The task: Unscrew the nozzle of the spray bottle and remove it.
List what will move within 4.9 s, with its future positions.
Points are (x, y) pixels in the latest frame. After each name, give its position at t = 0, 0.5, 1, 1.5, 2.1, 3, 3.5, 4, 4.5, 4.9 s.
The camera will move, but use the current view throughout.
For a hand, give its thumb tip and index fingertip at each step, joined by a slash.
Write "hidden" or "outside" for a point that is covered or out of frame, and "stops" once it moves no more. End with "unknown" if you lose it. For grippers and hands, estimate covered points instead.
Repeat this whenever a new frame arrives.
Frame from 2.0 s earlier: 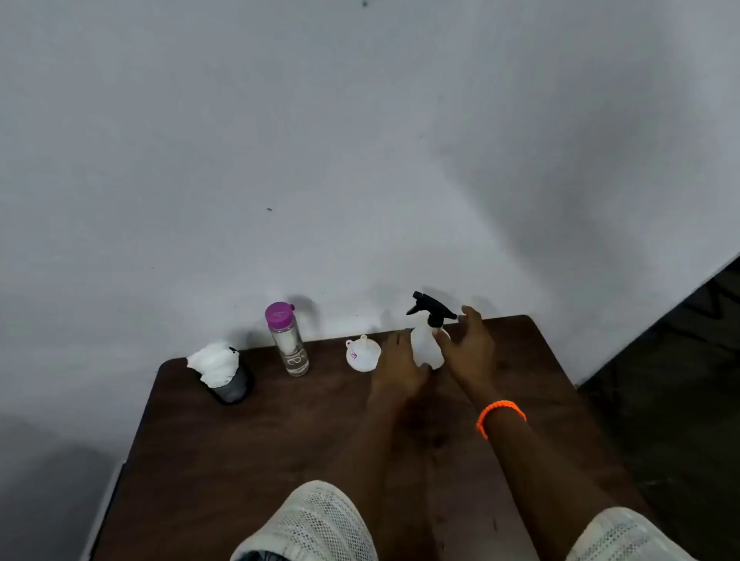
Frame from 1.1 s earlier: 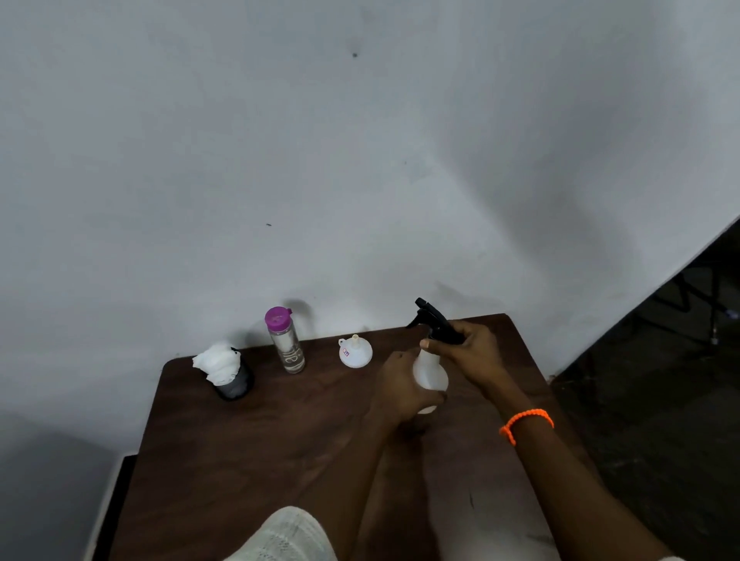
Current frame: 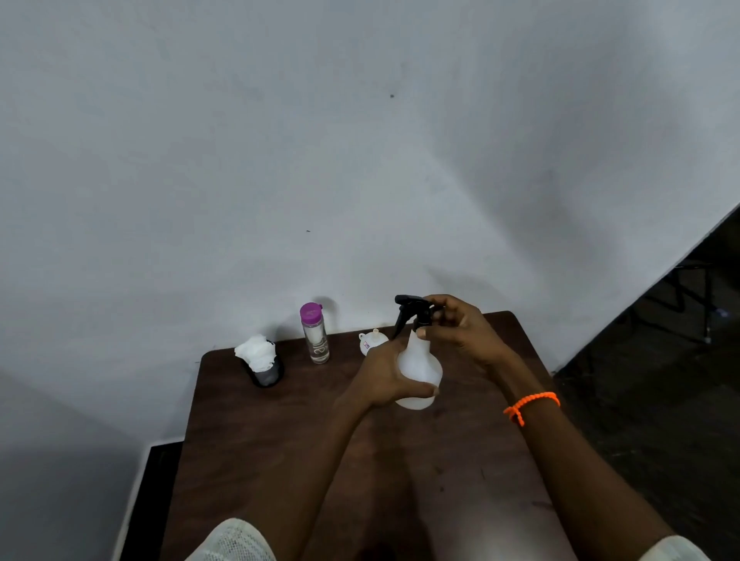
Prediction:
white spray bottle body: (419, 371) (416, 377) (420, 387) (417, 393) (413, 389) (388, 399) (392, 409) (384, 419) (378, 436) (381, 453)
black spray nozzle with tube: (417, 308) (419, 323) (420, 331) (417, 337) (435, 298) (463, 256) (452, 263) (466, 280) (441, 345) (417, 408)
left hand: (434, 389)/(421, 355) (433, 395)/(414, 362) (437, 408)/(420, 370) (433, 416)/(419, 375) (424, 416)/(412, 381) (399, 432)/(391, 378) (398, 443)/(395, 389) (396, 450)/(384, 396) (386, 461)/(375, 421) (386, 473)/(365, 435)
right hand: (421, 336)/(421, 305) (422, 336)/(423, 296) (422, 346)/(422, 312) (414, 357)/(415, 324) (425, 325)/(418, 319) (445, 278)/(456, 273) (441, 288)/(460, 283) (453, 303)/(472, 301) (437, 367)/(450, 360) (419, 430)/(435, 421)

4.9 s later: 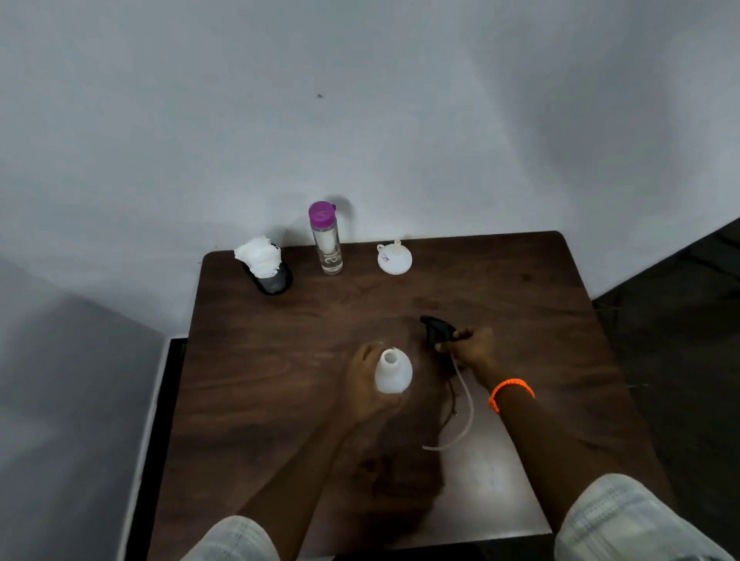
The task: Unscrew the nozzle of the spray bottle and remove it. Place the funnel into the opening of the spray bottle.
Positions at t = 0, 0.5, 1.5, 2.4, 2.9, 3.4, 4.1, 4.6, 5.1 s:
white funnel: (394, 258) (394, 258) (394, 258) (399, 257) (391, 255) (404, 262) (398, 344) (397, 355) (395, 363)
left hand: (397, 392)/(377, 352) (408, 396)/(377, 348) (381, 286)/(367, 267) (387, 265)/(391, 249) (382, 243)/(384, 264) (385, 272)/(388, 274) (376, 331)/(374, 354) (372, 346)/(370, 368) (365, 346)/(368, 371)
right hand: (438, 354)/(457, 346) (426, 356)/(450, 352) (415, 261)/(415, 258) (419, 243)/(412, 256) (400, 252)/(405, 261) (424, 263)/(435, 236) (428, 334)/(421, 334) (425, 348)/(420, 347) (428, 350)/(422, 353)

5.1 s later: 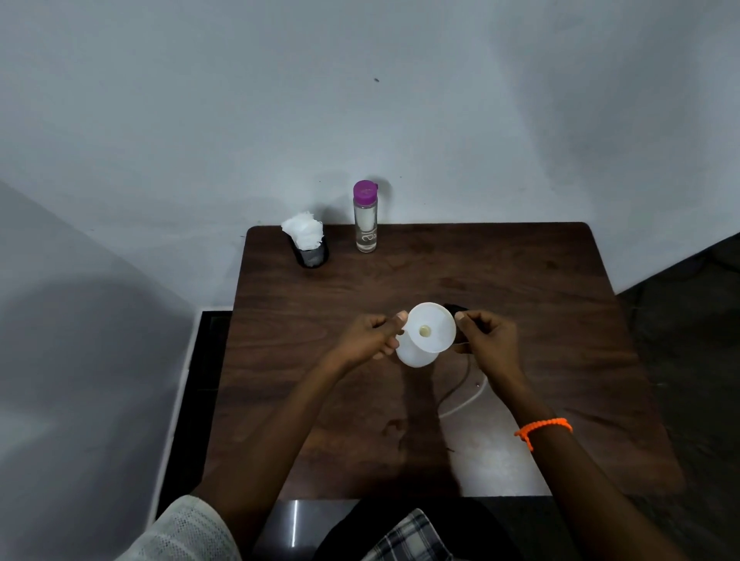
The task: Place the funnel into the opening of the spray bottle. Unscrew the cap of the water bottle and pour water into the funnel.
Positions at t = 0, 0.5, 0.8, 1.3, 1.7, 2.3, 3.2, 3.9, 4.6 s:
clear water bottle: (365, 224) (365, 224) (365, 224) (371, 221) (398, 204) (445, 219) (479, 224) (479, 237) (471, 246)
purple bottle cap: (365, 192) (365, 192) (365, 192) (373, 193) (388, 155) (426, 150) (490, 150) (492, 169) (473, 182)
left hand: (403, 311)/(403, 335) (364, 263)/(357, 267) (359, 227)/(341, 213) (379, 223)/(370, 209) (407, 192)/(392, 184) (446, 166)/(442, 142) (510, 163)/(469, 147) (489, 177)/(496, 136) (498, 201)/(488, 157)
right hand: (460, 318)/(455, 320) (423, 254)/(423, 262) (395, 233)/(396, 224) (388, 231)/(378, 209) (390, 232)/(397, 207) (440, 248)/(441, 224) (458, 231)/(473, 214) (459, 246)/(472, 218) (450, 259)/(459, 225)

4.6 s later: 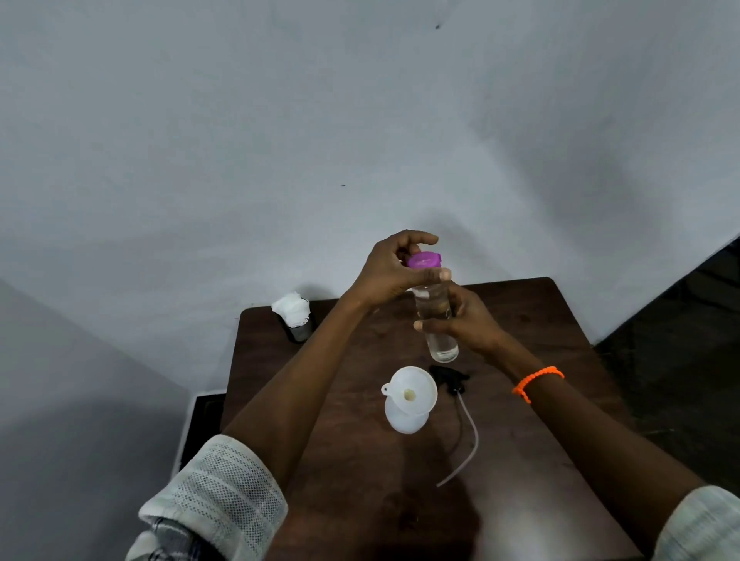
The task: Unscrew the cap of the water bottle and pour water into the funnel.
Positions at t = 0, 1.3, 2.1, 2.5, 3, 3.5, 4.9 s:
clear water bottle: (436, 312) (430, 317) (429, 319) (432, 321) (431, 319) (447, 336) (461, 379)
purple bottle cap: (424, 261) (418, 268) (418, 271) (422, 270) (417, 265) (357, 318) (357, 408)
left hand: (446, 274)/(435, 240) (434, 290)/(424, 259) (426, 293)/(418, 262) (426, 289)/(430, 252) (427, 278)/(421, 254) (355, 306)/(366, 298) (381, 376)/(379, 391)
right hand: (419, 325)/(423, 295) (415, 331)/(418, 300) (413, 335)/(418, 305) (418, 335)/(421, 305) (419, 337)/(422, 308) (440, 361)/(441, 325) (458, 407)/(450, 367)

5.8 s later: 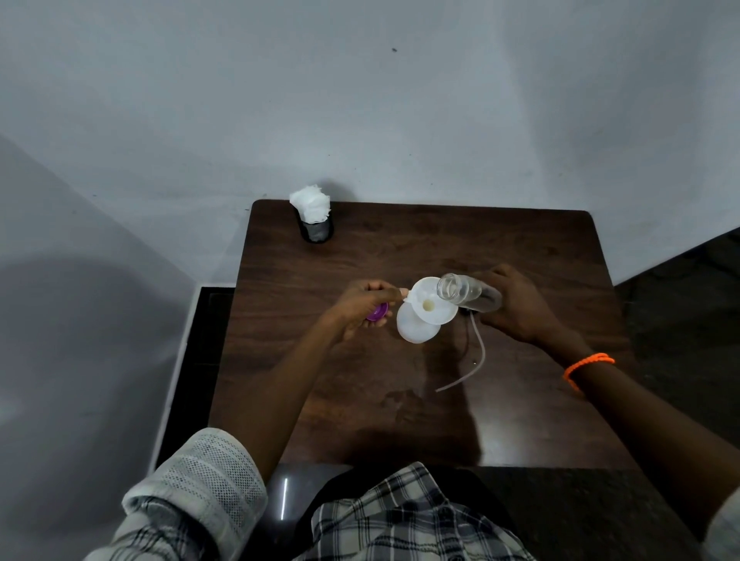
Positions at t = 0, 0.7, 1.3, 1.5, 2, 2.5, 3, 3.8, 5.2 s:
clear water bottle: (480, 296) (484, 294) (488, 297) (490, 298) (490, 298) (491, 298) (495, 294) (499, 291) (497, 286)
right hand: (472, 311)/(468, 284) (482, 315)/(475, 280) (483, 314)/(476, 282) (482, 314)/(477, 281) (483, 314)/(477, 283) (490, 316)/(484, 279) (490, 313)/(487, 277) (497, 311)/(491, 273) (501, 309)/(488, 273)

